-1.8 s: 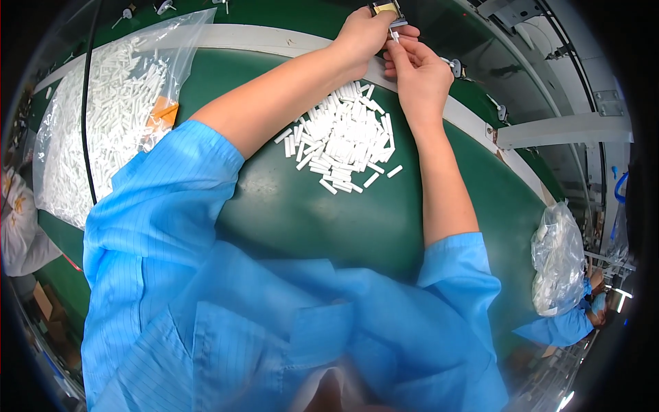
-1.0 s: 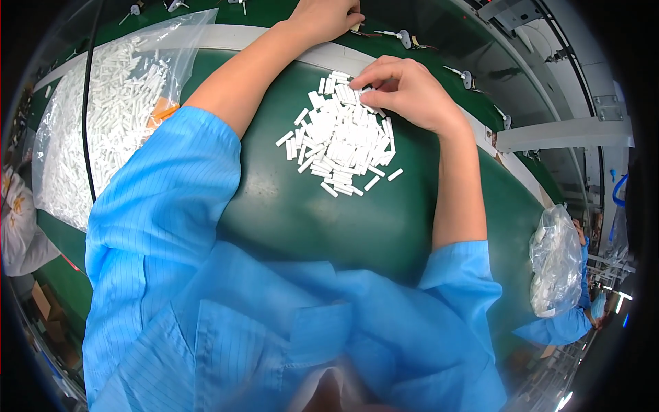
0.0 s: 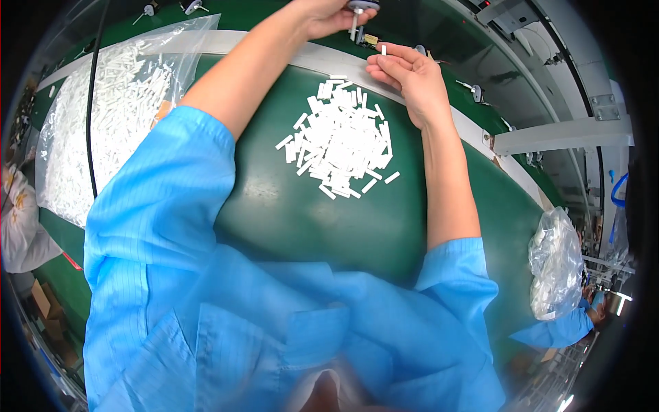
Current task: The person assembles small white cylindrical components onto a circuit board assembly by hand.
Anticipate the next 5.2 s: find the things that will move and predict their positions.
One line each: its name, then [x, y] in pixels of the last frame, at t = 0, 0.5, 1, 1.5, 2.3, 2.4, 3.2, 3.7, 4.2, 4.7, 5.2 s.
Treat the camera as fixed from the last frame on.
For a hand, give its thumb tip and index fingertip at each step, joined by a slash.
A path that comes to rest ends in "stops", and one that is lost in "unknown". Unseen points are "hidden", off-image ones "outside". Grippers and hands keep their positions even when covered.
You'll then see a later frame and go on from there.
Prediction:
small circuit assembly with gray disc and pin: [362, 6] [363, 11] [389, 22] [392, 24] [343, 25] stops
small circuit assembly with gray disc and pin: hidden hidden hidden hidden hidden [236, 6] [370, 15] [366, 17] [385, 26] [386, 24] [391, 29]
small white cylinder: [384, 49] [369, 55] [399, 40] [396, 43] hidden hidden hidden hidden hidden hidden hidden
small white cylinder: hidden hidden hidden hidden [335, 80] [334, 81] [376, 51] [373, 53] [396, 41] stops
left hand: outside outside/[368, 3] [387, 17]/[397, 22] [390, 19]/[399, 23] outside outside outside/[375, 4] [364, 4]/[371, 9] [390, 17]/[397, 26] [392, 14]/[400, 27] [395, 20]/[403, 30]
right hand: [381, 52]/[377, 46] [366, 60]/[364, 63] [395, 47]/[391, 48] [390, 51]/[397, 47] [343, 83]/[339, 77] [345, 82]/[343, 79] [371, 55]/[368, 56] [366, 58]/[366, 61] [394, 50]/[395, 52] [394, 49]/[397, 46] [396, 52]/[400, 52]

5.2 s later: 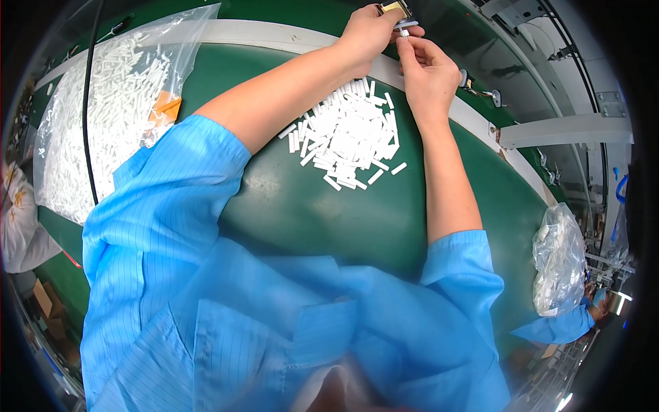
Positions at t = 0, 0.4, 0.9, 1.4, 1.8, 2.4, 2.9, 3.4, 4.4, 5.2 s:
small circuit assembly with gray disc and pin: [398, 13] [383, 7] [480, 90] stops
small circuit assembly with gray disc and pin: hidden hidden hidden outside outside [367, 13] [391, 7] [391, 17] [400, 10] [423, 51]
small white cylinder: hidden hidden hidden [353, 73] [364, 52] [371, 43] [397, 27] [397, 33] [396, 26] hidden
left hand: [399, 9]/[407, 19] outside outside outside outside outside [390, 0]/[398, 7] [387, 6]/[398, 16] outside/[402, 3] [179, 9]/outside
right hand: [400, 41]/[404, 41] [385, 43]/[387, 38] [343, 73]/[336, 66] [361, 73]/[350, 65] [371, 60]/[368, 53] [367, 48]/[365, 46] [397, 35]/[395, 32] [393, 40]/[400, 36] [387, 39]/[397, 33] [369, 52]/[367, 42]

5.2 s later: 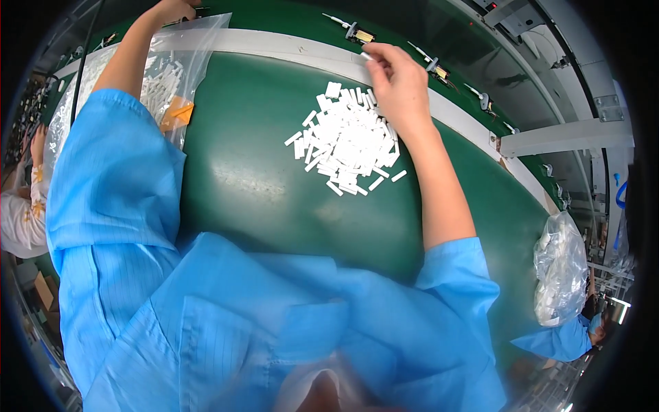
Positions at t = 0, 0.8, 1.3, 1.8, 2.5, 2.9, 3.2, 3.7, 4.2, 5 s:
small circuit assembly with gray disc and pin: [194, 9] [380, 18] [362, 11] [390, 25] [395, 27] [358, 25] stops
small white cylinder: [367, 57] [391, 47] [369, 55] [395, 41] [396, 44] hidden hidden hidden hidden hidden
small white cylinder: hidden hidden hidden hidden hidden hidden hidden hidden [393, 161] [393, 55]
left hand: [190, 17]/[197, 6] outside/[387, 9] outside/[374, 4] [385, 13]/[395, 20] [393, 17]/[400, 21] [360, 15]/[361, 13] [363, 6]/outside [361, 122]/[366, 76] [380, 75]/[378, 76] [355, 29]/[369, 44]
right hand: [371, 63]/[369, 53] [389, 52]/[387, 48] [366, 62]/[367, 61] [388, 50]/[384, 51] [389, 52]/[398, 48] [351, 79]/[334, 69] [352, 89]/[335, 81] [394, 65]/[386, 57] [400, 156]/[404, 151] [391, 60]/[388, 53]

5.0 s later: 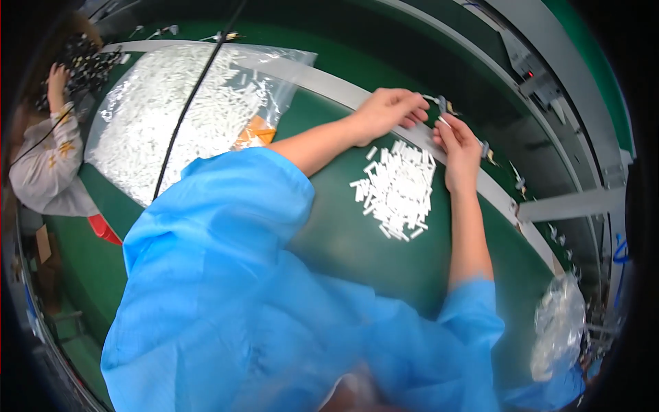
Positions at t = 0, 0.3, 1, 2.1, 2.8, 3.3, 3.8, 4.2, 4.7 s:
small circuit assembly with gray disc and pin: [229, 36] [229, 36] [229, 36] [250, 36] [439, 84] [439, 88] [463, 108] [465, 109] [436, 110]
small white cylinder: [443, 121] [431, 123] [427, 126] [435, 121] [433, 119] [424, 119] [449, 111] [448, 112] hidden
left hand: [419, 95]/[426, 109] [423, 123]/[424, 118] [426, 124]/[417, 128] [244, 36]/[254, 29] [420, 68]/[425, 73] [418, 68]/[425, 74] [449, 91]/[452, 94] [453, 85]/[454, 94] [430, 92]/[425, 86]
right hand: [441, 126]/[439, 118] [432, 129]/[430, 118] [427, 130]/[429, 123] [432, 127]/[433, 122] [430, 124]/[429, 123] [424, 127]/[425, 125] [444, 121]/[444, 120] [447, 123]/[451, 121] [444, 163]/[448, 163]

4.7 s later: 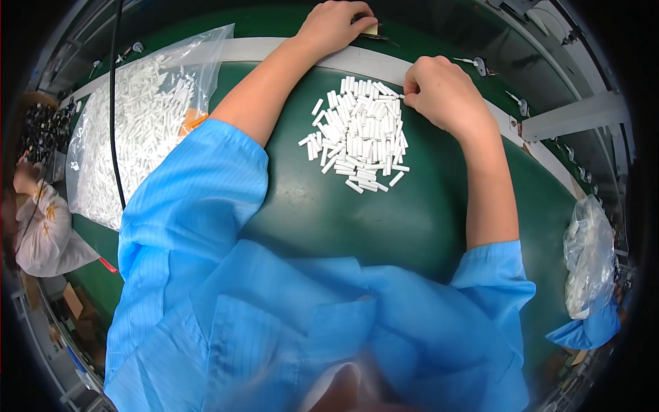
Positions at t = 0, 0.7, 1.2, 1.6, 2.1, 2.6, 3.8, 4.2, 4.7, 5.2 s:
small circuit assembly with gray disc and pin: [371, 30] [384, 38] stops
small white cylinder: [402, 97] [387, 46] [381, 49] [377, 51] [384, 51] [383, 49] [379, 52] [372, 51] [372, 51] [361, 47]
pile of white cylinders: [357, 132] [357, 132] [364, 135] [370, 125] [361, 129] stops
clear plastic bag of white cylinders: [137, 127] [137, 127] [137, 127] [137, 127] [137, 127] [135, 160] [92, 180] [92, 180] [111, 144] [91, 167]
left hand: [375, 20]/[369, 16] outside [363, 211]/[394, 125] [396, 183]/[407, 108] [133, 67]/[124, 54] [99, 201]/[119, 228] [141, 257]/[158, 258] [275, 43]/[238, 42] [227, 43]/[224, 40] [186, 60]/[179, 49]
right hand: [415, 93]/[420, 91] [384, 52]/[383, 48] [382, 55]/[382, 51] [380, 55]/[380, 50] [386, 56]/[384, 54] [385, 53]/[383, 50] [377, 60]/[377, 55] [374, 57]/[375, 54] [372, 56]/[373, 53] [364, 54]/[366, 50]

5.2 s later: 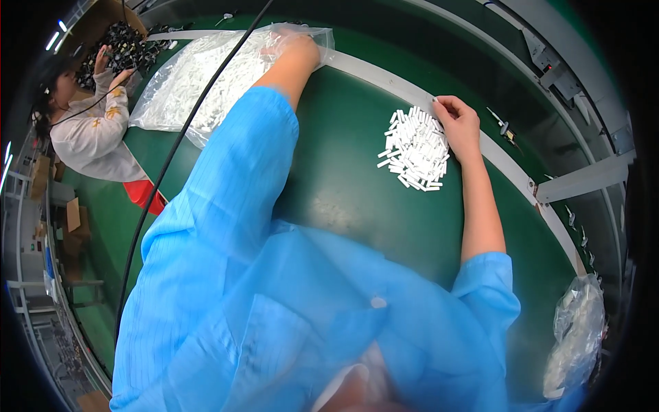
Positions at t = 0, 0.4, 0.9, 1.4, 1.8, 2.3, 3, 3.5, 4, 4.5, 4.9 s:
small white cylinder: [435, 99] [442, 109] [437, 104] [438, 103] [440, 102] [441, 101] [439, 102] [440, 101] [440, 102] [440, 103] [448, 104]
clear plastic bag of white cylinders: [211, 79] [233, 70] [224, 79] [243, 82] stops
handful of white cylinders: hidden [292, 47] [285, 55] [325, 49] [419, 111] [410, 127] hidden hidden hidden hidden hidden
left hand: [303, 53]/[299, 42] [328, 50]/[314, 37] [317, 53]/[303, 47] [338, 54]/[332, 55] [423, 118]/[420, 109] [435, 157]/[436, 138] [362, 118]/[336, 82] [357, 180]/[356, 119] [379, 88]/[347, 58] [398, 92]/[379, 63] [443, 113]/[437, 93]

